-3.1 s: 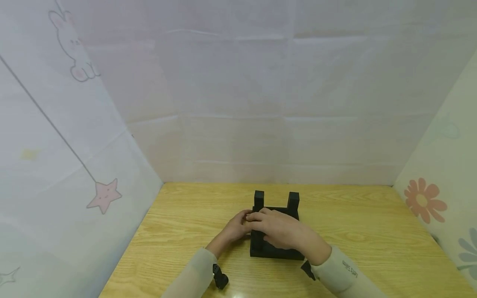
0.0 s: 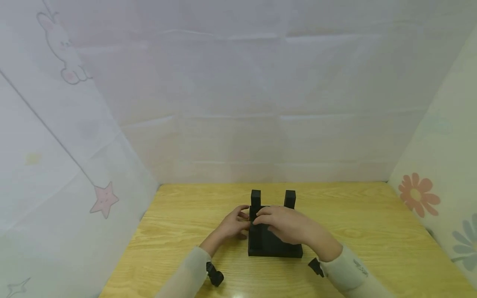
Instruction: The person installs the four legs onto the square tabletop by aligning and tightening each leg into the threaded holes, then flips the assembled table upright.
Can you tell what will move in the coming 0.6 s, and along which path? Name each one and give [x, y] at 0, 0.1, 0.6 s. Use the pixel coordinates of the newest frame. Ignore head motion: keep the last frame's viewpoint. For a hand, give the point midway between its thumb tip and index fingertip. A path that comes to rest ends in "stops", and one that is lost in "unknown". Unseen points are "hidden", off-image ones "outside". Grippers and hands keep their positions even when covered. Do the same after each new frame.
right hand: [255, 227] [259, 226] [274, 220]

